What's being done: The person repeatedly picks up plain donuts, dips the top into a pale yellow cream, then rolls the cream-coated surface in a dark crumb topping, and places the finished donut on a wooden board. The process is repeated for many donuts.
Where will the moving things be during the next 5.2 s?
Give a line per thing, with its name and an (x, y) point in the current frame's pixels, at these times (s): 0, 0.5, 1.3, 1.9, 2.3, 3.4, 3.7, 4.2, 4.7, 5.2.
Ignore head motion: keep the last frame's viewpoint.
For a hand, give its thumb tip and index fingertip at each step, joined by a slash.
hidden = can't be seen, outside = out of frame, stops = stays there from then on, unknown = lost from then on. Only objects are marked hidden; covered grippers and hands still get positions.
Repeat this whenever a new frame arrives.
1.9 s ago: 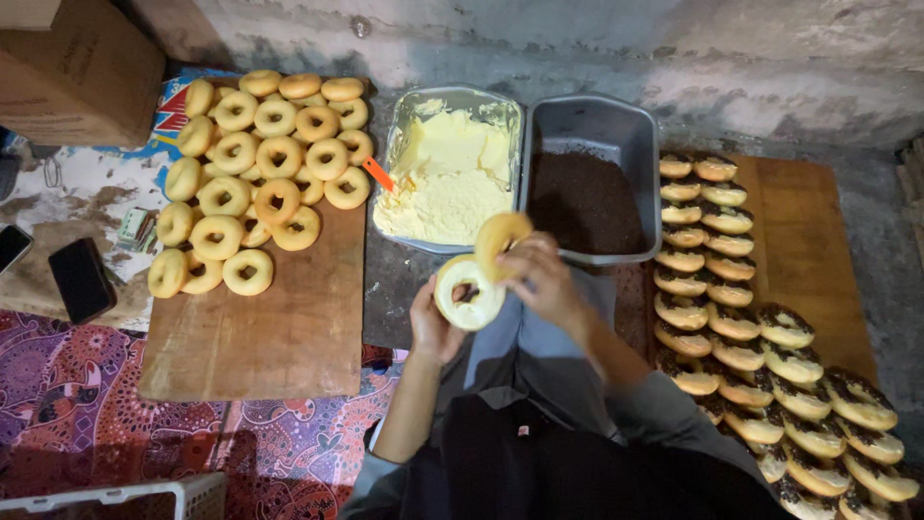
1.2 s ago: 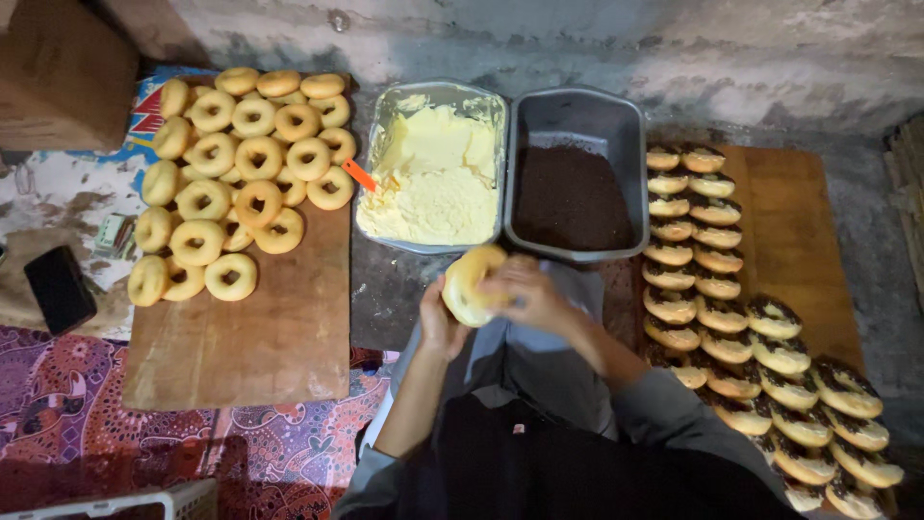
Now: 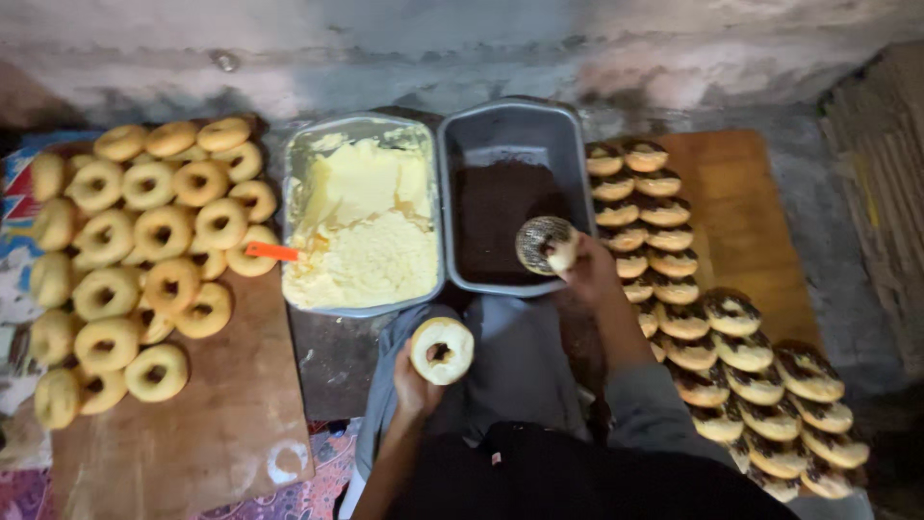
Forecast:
ring donut with cream and chocolate topping: (546, 246) (748, 270) (730, 297) stops
ring donut with cream and chocolate topping: (442, 351) (437, 345) (493, 351) (492, 237) (604, 271) (720, 265) stops
golden-brown ring donut: (172, 286) (172, 286) (172, 286) (172, 286) (172, 286) (172, 286) (172, 286) (185, 284) (209, 315) (377, 355)
golden ring donut: (204, 311) (204, 311) (204, 311) (204, 311) (204, 311) (204, 311) (204, 311) (218, 306) (202, 332) (376, 374)
left hand: (406, 343)/(431, 333) (402, 338)/(429, 332) (465, 324)/(479, 318) (419, 327)/(437, 317) (415, 321)/(434, 312) (378, 341)/(392, 332) (235, 354)/(232, 358) (187, 281)/(193, 306) (227, 316)/(203, 340) (368, 372)/(381, 356)
right hand: (578, 250)/(567, 234) (774, 271)/(770, 262) (516, 322)/(504, 315) (495, 248)/(489, 236) (642, 267)/(630, 255) (726, 275)/(746, 256) (677, 302)/(684, 286) (604, 290)/(610, 280) (458, 309)/(454, 303) (400, 369)/(400, 348)

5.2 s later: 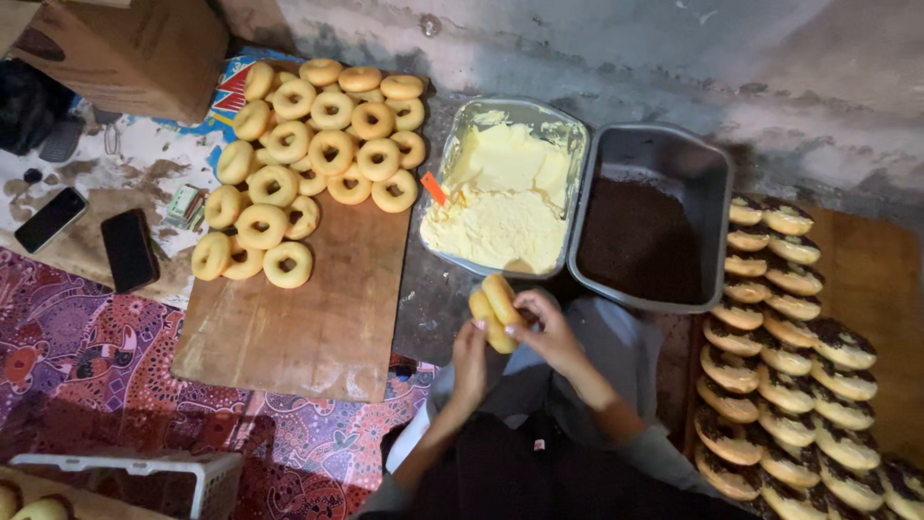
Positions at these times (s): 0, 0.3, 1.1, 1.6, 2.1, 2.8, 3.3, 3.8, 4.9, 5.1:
golden-brown ring donut: (502, 303) (486, 291) (511, 223) (487, 271) (517, 303) (550, 289) (523, 312) (591, 273) (888, 303) (879, 300)
golden ring donut: (491, 322) (459, 313) (457, 288) (472, 302) (496, 301) (507, 310) (503, 318) (527, 303) (529, 316) (532, 318)
left hand: (482, 319)/(490, 311) (425, 309)/(455, 293) (425, 285)/(452, 269) (439, 285)/(471, 274) (477, 286)/(496, 274) (468, 299)/(501, 284) (472, 299)/(505, 287) (490, 292)/(520, 278) (494, 305)/(519, 296) (495, 305)/(521, 297)
right hand: (508, 327)/(511, 309) (489, 317)/(485, 291) (501, 252)/(493, 234) (491, 304)/(481, 281) (529, 319)/(522, 304) (529, 322)/(532, 290) (526, 342)/(519, 311) (591, 294)/(582, 257) (895, 323)/(914, 314) (886, 313)/(908, 307)

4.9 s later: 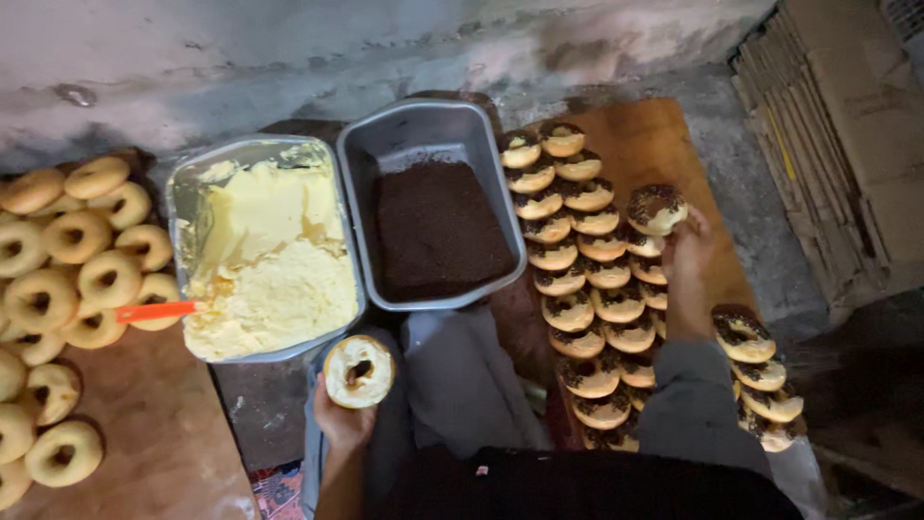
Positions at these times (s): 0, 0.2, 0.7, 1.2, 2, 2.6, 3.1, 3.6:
golden-brown ring donut: (657, 209) (655, 203) (634, 219) stops
golden ring donut: (358, 371) (360, 372) (365, 371) (420, 300) (495, 260) (642, 176) (630, 197) (630, 197)
left hand: (319, 375)/(345, 349) (320, 375)/(347, 350) (327, 373)/(359, 348) (373, 344)/(396, 340) (380, 349)/(398, 341) (193, 437)/(221, 423) (190, 453)/(210, 447) (89, 439)/(50, 447)
right hand: (673, 218)/(684, 203) (669, 207)/(682, 193) (636, 213)/(643, 204) (434, 271)/(419, 269) (522, 238)/(500, 238) (673, 164)/(675, 162) (644, 191)/(650, 183) (556, 239)/(564, 217)

